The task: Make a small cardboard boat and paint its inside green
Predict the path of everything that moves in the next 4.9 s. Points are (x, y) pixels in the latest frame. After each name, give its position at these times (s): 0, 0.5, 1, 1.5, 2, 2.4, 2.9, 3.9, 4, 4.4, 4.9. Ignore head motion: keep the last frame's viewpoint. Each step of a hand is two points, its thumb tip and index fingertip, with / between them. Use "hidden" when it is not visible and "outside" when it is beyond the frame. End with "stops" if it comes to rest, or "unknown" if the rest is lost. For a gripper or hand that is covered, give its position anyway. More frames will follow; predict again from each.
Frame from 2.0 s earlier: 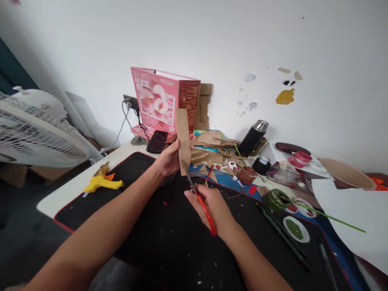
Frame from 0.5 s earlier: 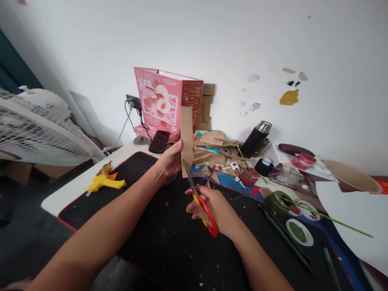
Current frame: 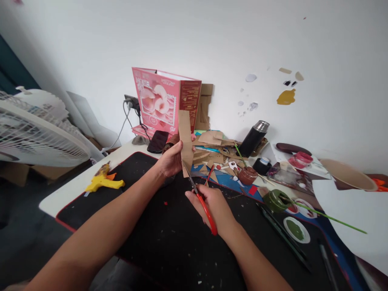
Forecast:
brown cardboard strip: (186, 143) (186, 143) (186, 142) (188, 144) (189, 145) (188, 146) (188, 148) (188, 148) (188, 148) (187, 147) (188, 152)
red and yellow handled scissors: (199, 198) (199, 199) (195, 200) (196, 200) (199, 197) (200, 197) (199, 198) (198, 199) (198, 199) (192, 204) (222, 180)
left hand: (186, 140)/(192, 140) (185, 139)/(193, 138) (183, 138)/(193, 138) (186, 141)/(193, 144) (187, 145)/(193, 145) (186, 142)/(194, 143) (186, 141)/(192, 142) (186, 142)/(193, 142) (186, 142)/(192, 142) (186, 139)/(193, 140) (190, 141)/(196, 152)
right hand: (184, 193)/(192, 202) (186, 194)/(193, 202) (177, 212)/(182, 199) (177, 206)/(181, 196) (182, 193)/(187, 197) (183, 191)/(193, 202) (185, 193)/(191, 203) (190, 195)/(196, 204) (190, 194)/(196, 204) (186, 198)/(189, 208) (213, 168)/(210, 177)

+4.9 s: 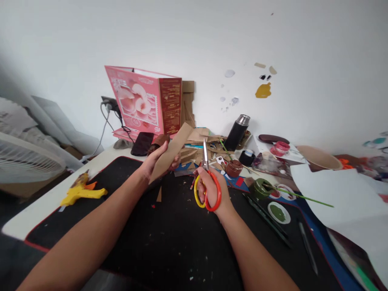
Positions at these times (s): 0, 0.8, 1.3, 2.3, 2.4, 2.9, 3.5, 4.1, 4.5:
brown cardboard strip: (172, 152) (182, 163) (185, 149) (161, 135) (162, 134) (165, 135) stops
red and yellow handled scissors: (207, 176) (222, 169) (208, 176) (194, 184) stops
left hand: (172, 141)/(180, 151) (183, 156)/(190, 162) (188, 152)/(185, 158) (163, 135)/(162, 149) (165, 135)/(163, 150) (169, 137)/(166, 151) stops
right hand: (197, 165)/(196, 175) (213, 158)/(217, 170) (195, 167)/(201, 175) (186, 175)/(179, 181) (183, 177)/(179, 183) (182, 179)/(178, 184) stops

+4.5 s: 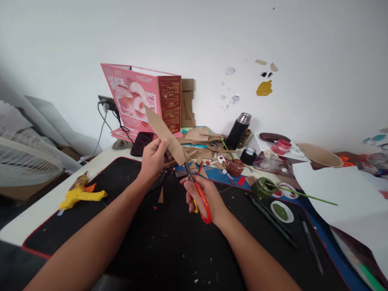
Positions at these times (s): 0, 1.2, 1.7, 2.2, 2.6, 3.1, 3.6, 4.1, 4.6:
right hand: (182, 180)/(179, 184) (184, 180)/(185, 189) (183, 180)/(188, 190) (181, 182)/(188, 191) (180, 182)/(184, 190) (173, 196)/(180, 186) unknown

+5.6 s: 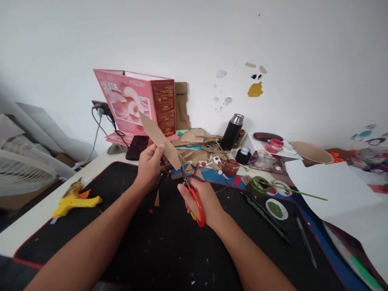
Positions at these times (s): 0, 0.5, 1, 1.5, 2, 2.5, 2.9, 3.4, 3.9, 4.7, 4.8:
brown cardboard strip: (161, 141) (162, 141) (165, 143) (165, 144) (166, 144) (166, 144) (165, 144) (168, 145) (170, 147) stops
left hand: (166, 144)/(163, 156) (172, 145)/(166, 158) (172, 146)/(166, 160) (172, 146)/(167, 159) (172, 146)/(167, 160) (173, 147)/(166, 160) (173, 146)/(165, 160) (175, 149)/(169, 161) (176, 151)/(171, 163) stops

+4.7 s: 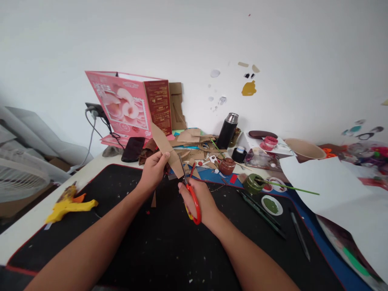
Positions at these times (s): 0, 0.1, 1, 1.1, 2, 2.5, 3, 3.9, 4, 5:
brown cardboard strip: (167, 149) (167, 149) (168, 149) (168, 150) (177, 153) (159, 145) (148, 142) (156, 143) stops
red and yellow handled scissors: (189, 188) (189, 188) (190, 187) (194, 181) (192, 184) (187, 187) (171, 203) (175, 199) stops
left hand: (172, 152)/(168, 164) (172, 152)/(168, 164) (174, 153)/(169, 165) (174, 153)/(168, 165) (175, 158)/(175, 160) (159, 142)/(167, 145) (144, 137)/(155, 138) (153, 141)/(164, 142) (152, 140)/(164, 142) (150, 139)/(163, 140)
right hand: (176, 184)/(182, 193) (176, 184)/(182, 193) (177, 180)/(182, 189) (181, 174)/(185, 184) (177, 177)/(185, 186) (175, 178)/(174, 187) (162, 212)/(157, 204) (163, 197)/(159, 199) stops

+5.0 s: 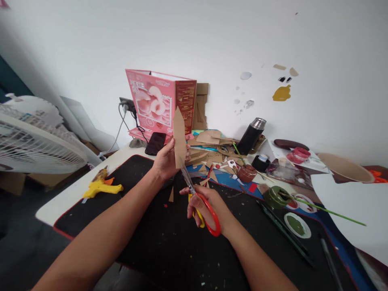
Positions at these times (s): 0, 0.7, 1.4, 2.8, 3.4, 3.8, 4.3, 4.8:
left hand: (178, 136)/(188, 138) (180, 137)/(189, 137) (180, 140)/(188, 139) (179, 141)/(187, 141) (178, 141)/(188, 141) (180, 143)/(189, 142) stops
right hand: (188, 194)/(178, 193) (183, 194)/(179, 196) (181, 194)/(186, 201) (179, 199)/(184, 200) (178, 216)/(181, 197) (179, 202)/(182, 198) (181, 194)/(189, 200) (183, 194)/(192, 202)

